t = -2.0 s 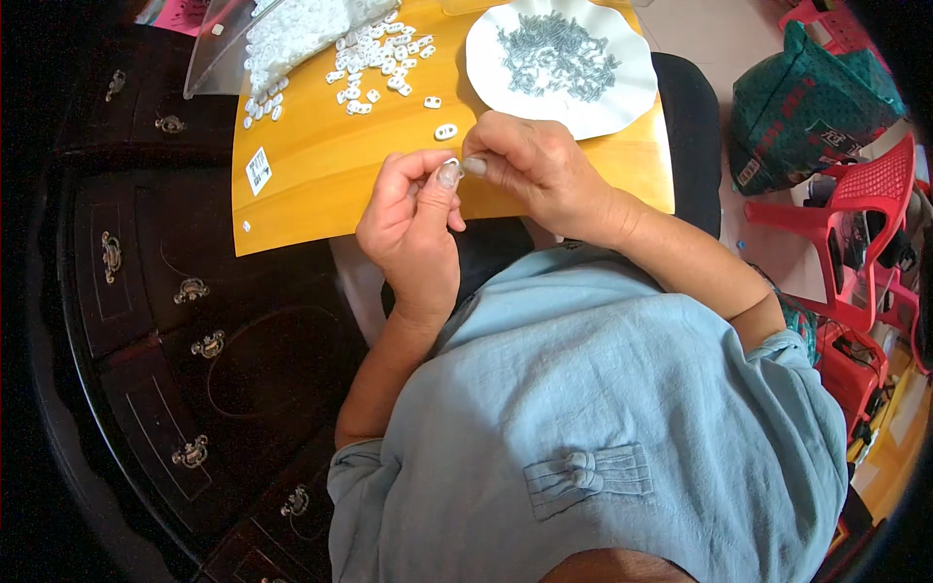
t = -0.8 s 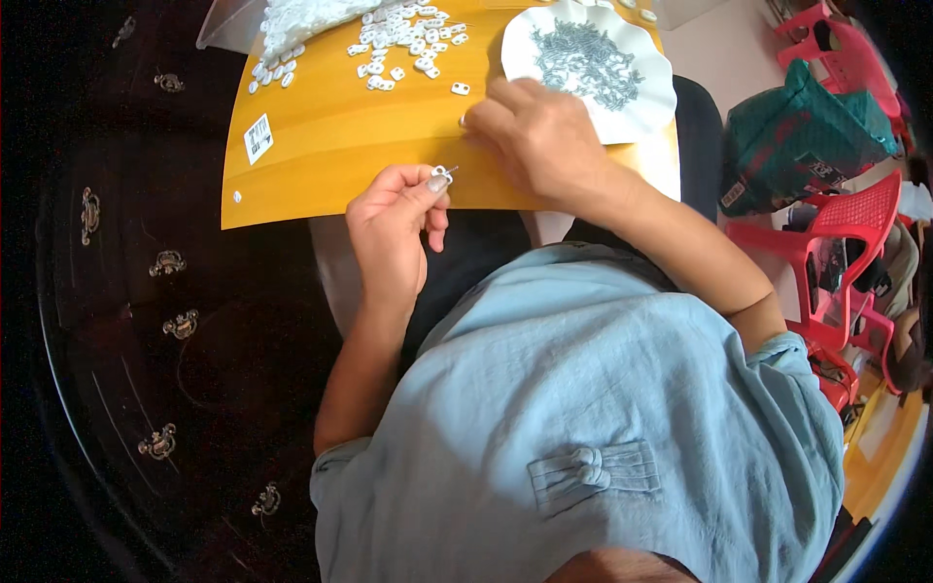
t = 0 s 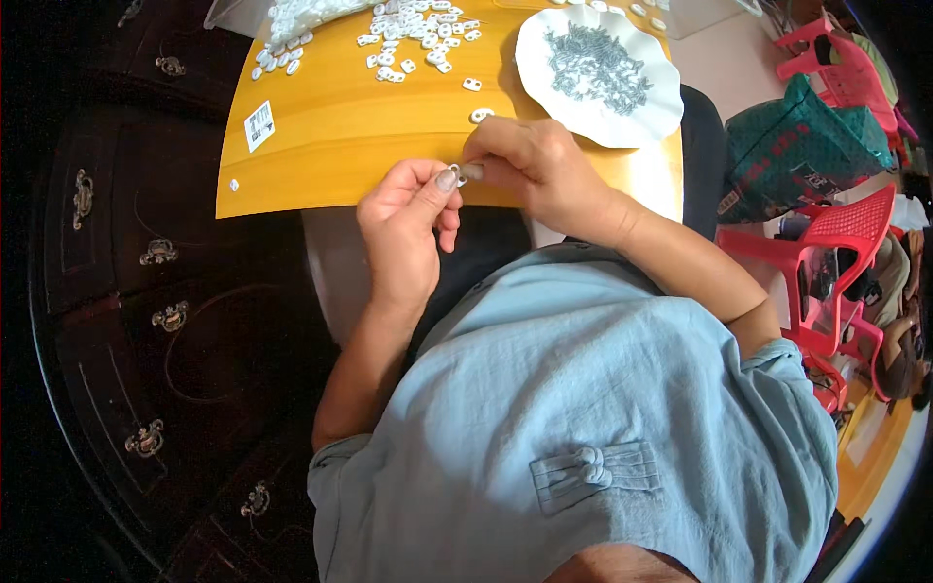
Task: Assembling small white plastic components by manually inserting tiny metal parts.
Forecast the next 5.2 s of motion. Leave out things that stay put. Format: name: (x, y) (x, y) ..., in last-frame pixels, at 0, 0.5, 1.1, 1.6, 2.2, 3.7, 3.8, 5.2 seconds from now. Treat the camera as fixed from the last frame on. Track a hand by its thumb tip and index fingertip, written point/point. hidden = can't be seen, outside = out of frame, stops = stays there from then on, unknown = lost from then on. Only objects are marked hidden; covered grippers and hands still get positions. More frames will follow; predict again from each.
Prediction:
small white plastic insert: (456, 175) (448, 173) (460, 162) (496, 153) (503, 158) (526, 182) (527, 183) hidden
white oval two-hole plastic shell: (481, 114) (485, 126) (490, 141) (522, 138) (520, 147) (528, 168) (529, 169) hidden
tiny metal spring: (453, 161) (458, 162) (472, 151) (507, 146) hidden hidden hidden hidden
left hand: (445, 172)/(453, 175) (436, 172)/(446, 179) (449, 164)/(457, 167) (485, 157)/(488, 157) (494, 159)/(495, 157) (536, 192)/(526, 149) (536, 193)/(526, 150) (427, 79)/(399, 57)
right hand: (480, 168)/(479, 159) (495, 116)/(498, 103) (498, 138)/(499, 142) (531, 133)/(529, 142) (527, 140)/(527, 153) (543, 163)/(533, 176) (543, 163)/(533, 177) outside

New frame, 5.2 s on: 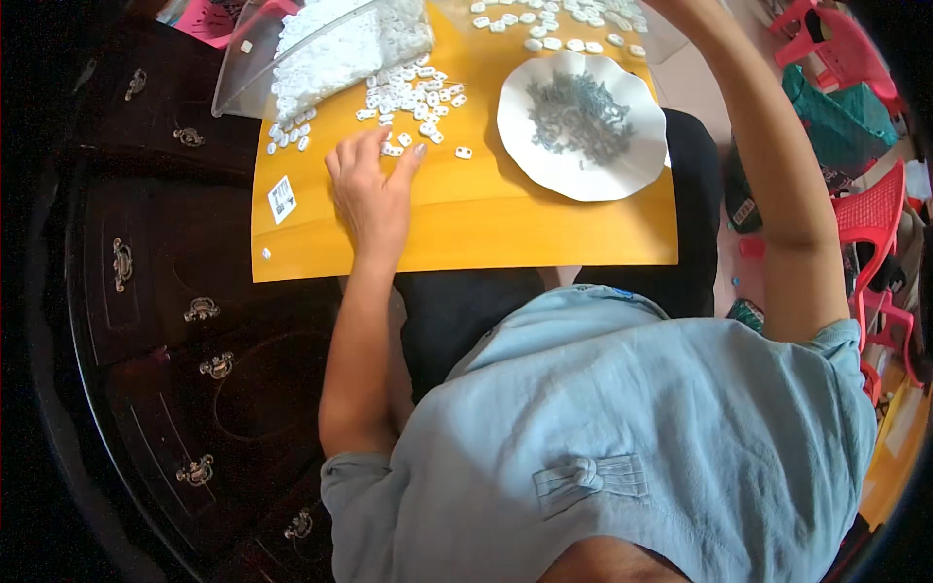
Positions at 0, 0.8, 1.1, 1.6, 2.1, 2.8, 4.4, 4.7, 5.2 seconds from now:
small white plastic insert: (464, 152) (464, 152) (464, 152) (464, 152) (464, 152) (464, 152) (464, 152) (464, 152) (476, 169)
left hand: (416, 154)/(388, 136) (442, 167)/(428, 130) (474, 184)/(473, 161) (552, 154)/(552, 138) (563, 146)/(560, 144) (579, 190)/(580, 177) (519, 224)/(529, 225) (494, 229)/(502, 233) (473, 183)/(458, 180)
right hand: outside (574, 144)/(564, 131) (580, 144)/(566, 130) (594, 138)/(588, 129) (624, 139)/(623, 132) (641, 162)/(645, 155) (558, 240)/(555, 218) (530, 236)/(529, 227) (536, 227)/(542, 220)

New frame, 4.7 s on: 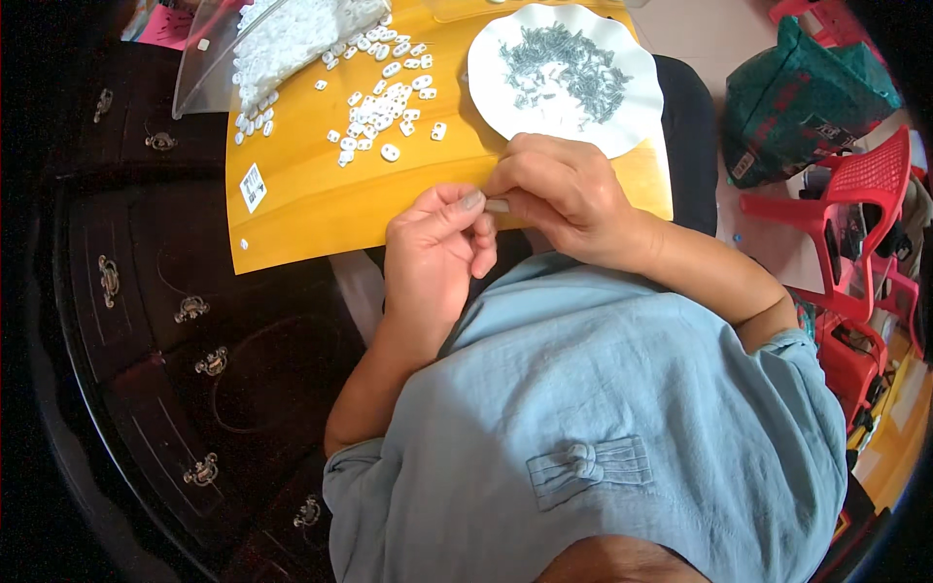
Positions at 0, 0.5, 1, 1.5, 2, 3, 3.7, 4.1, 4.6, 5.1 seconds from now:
small white plastic insert: (439, 131) (448, 138) (460, 147) (474, 164) (465, 170) (456, 186) (428, 223) (382, 226) (382, 223) (338, 109)
white oval two-hole plastic shell: (391, 152) (391, 152) (391, 152) (391, 152) (391, 152) (391, 152) (391, 152) (391, 152) (391, 152) (363, 192)
tiny metal spring: hidden hidden hidden hidden hidden (463, 178) (410, 203) (387, 216) (386, 213) (333, 100)
left hand: (468, 192)/(478, 195) (448, 144)/(431, 142) (443, 148)/(452, 145) (459, 170)/(469, 165) (453, 171)/(458, 171) (448, 187)/(453, 187) (429, 223)/(434, 225) (373, 229)/(384, 227) (373, 227)/(383, 225) (331, 118)/(348, 109)
right hand: (507, 197)/(504, 187) (513, 187)/(519, 179) (504, 157)/(504, 152) (490, 158)/(494, 159) (495, 160)/(500, 158) (482, 174)/(479, 164) (449, 218)/(446, 211) (409, 134)/(405, 122) (408, 139)/(403, 128) (396, 185)/(374, 179)

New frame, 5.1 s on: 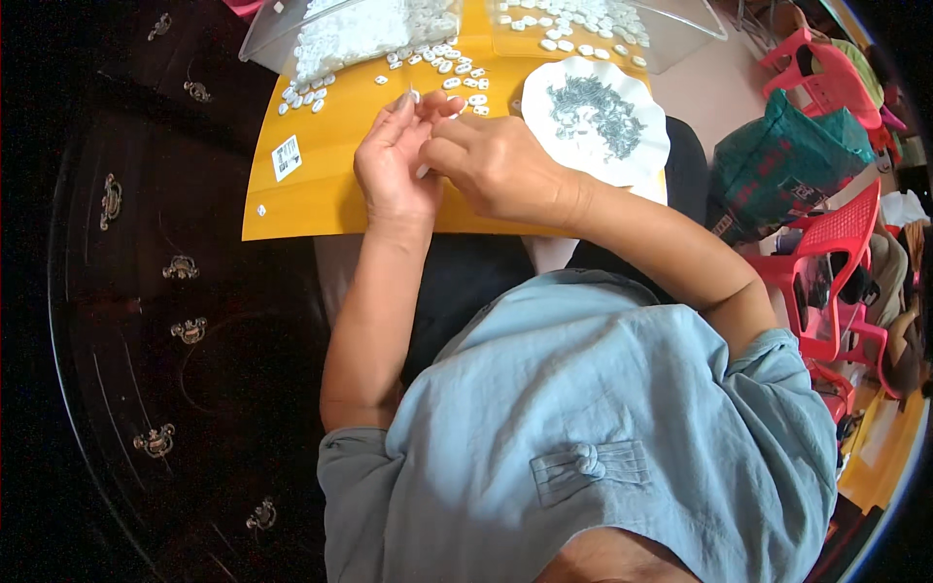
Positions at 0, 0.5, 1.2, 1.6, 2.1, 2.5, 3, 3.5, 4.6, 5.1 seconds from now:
small white plastic insert: (413, 96) (438, 95) (507, 129) (538, 160) (536, 166) (532, 168) (534, 171) (545, 174) (536, 186) (544, 203)
white oval two-hole plastic shell: (423, 171) (451, 176) (505, 204) (559, 151) (558, 158) (557, 158) (554, 164) (555, 164) (539, 178) (542, 193)
tiny metal spring: (411, 87) (444, 86) (512, 121) (547, 155) (544, 162) (542, 165) hidden hidden hidden hidden
left hand: (405, 102)/(421, 99) (428, 98)/(437, 89) (496, 129)/(497, 126) (530, 160)/(530, 158) (526, 165)/(530, 166) (524, 170)/(524, 170) (527, 175)/(526, 174) (539, 176)/(534, 160) (541, 195)/(535, 161) (552, 210)/(539, 175)
right hand: (452, 173)/(437, 161) (459, 175)/(451, 167) (515, 199)/(514, 198) (572, 146)/(564, 152) (571, 154)/(566, 158) (569, 156)/(565, 161) (567, 162)/(561, 165) (568, 158)/(559, 163) (561, 173)/(555, 187) (559, 183)/(553, 200)

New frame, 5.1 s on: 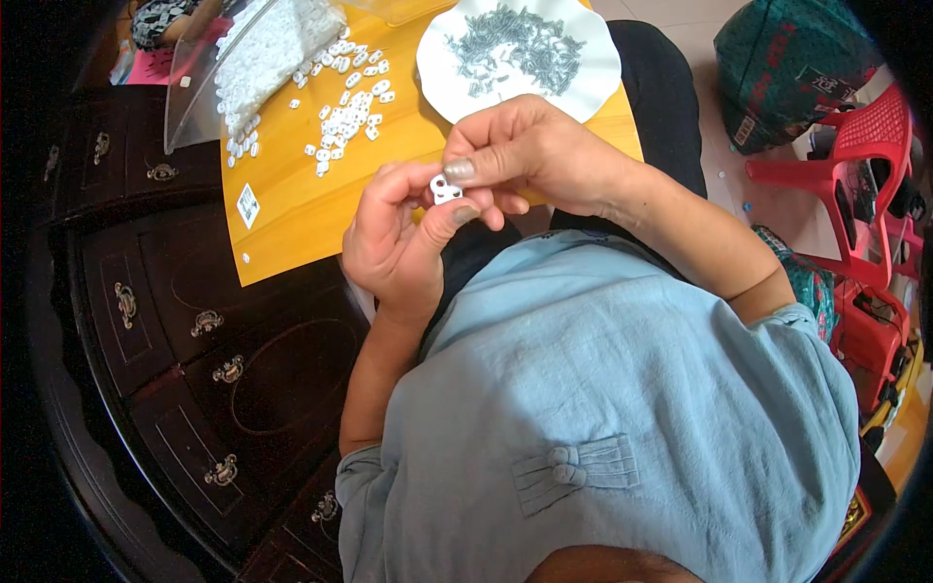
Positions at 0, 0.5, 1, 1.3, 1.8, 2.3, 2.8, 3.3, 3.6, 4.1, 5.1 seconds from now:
left hand: (462, 198)/(433, 165) (469, 190)/(439, 165) (465, 183)/(422, 149) (387, 169)/(371, 160) (344, 149)/(320, 144) (396, 146)/(382, 135) (454, 169)/(446, 156) (460, 172)/(452, 160) (461, 171)/(452, 159) (463, 172)/(454, 160) (473, 183)/(468, 171)
right hand: (454, 168)/(459, 186) (455, 171)/(462, 188) (447, 151)/(451, 170) outside (519, 73)/(507, 62) (490, 71)/(478, 58) (536, 92)/(525, 79) (551, 101)/(541, 90) (540, 92)/(528, 82) (546, 108)/(541, 98) (538, 159)/(533, 146)

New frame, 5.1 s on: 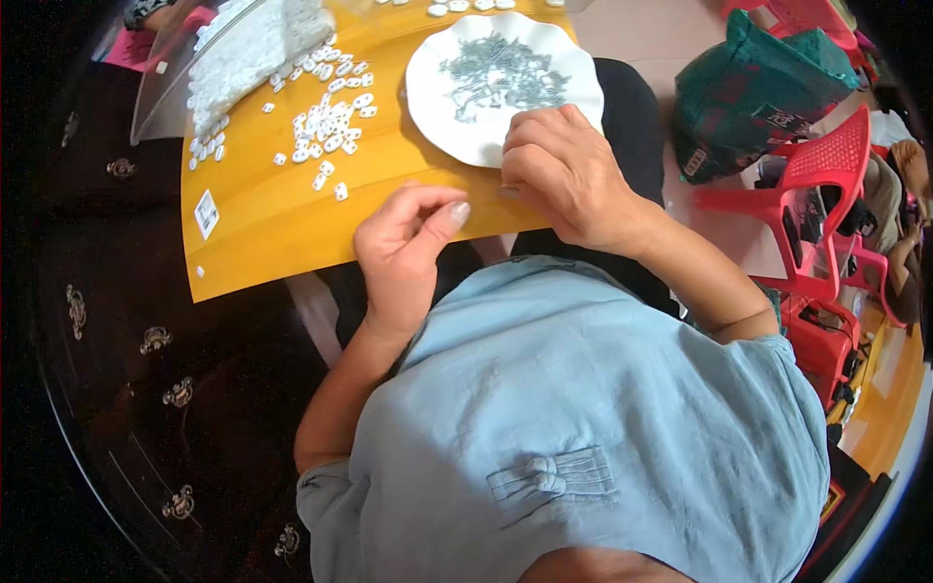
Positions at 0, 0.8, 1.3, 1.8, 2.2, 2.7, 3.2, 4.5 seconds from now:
small white plastic insert: (341, 191) (341, 191) (341, 191) (341, 191) (358, 192) (364, 191) (354, 186) (367, 160)
left hand: (453, 208)/(448, 196) (422, 251)/(429, 261) (390, 241)/(401, 239) (350, 202)/(333, 198) (358, 199)/(349, 196) (362, 196)/(352, 197) (351, 188)/(345, 183) (359, 160)/(359, 156)
right hand: (517, 188)/(518, 176) (445, 255)/(419, 239) (421, 230)/(407, 224) (415, 224)/(413, 217) stops

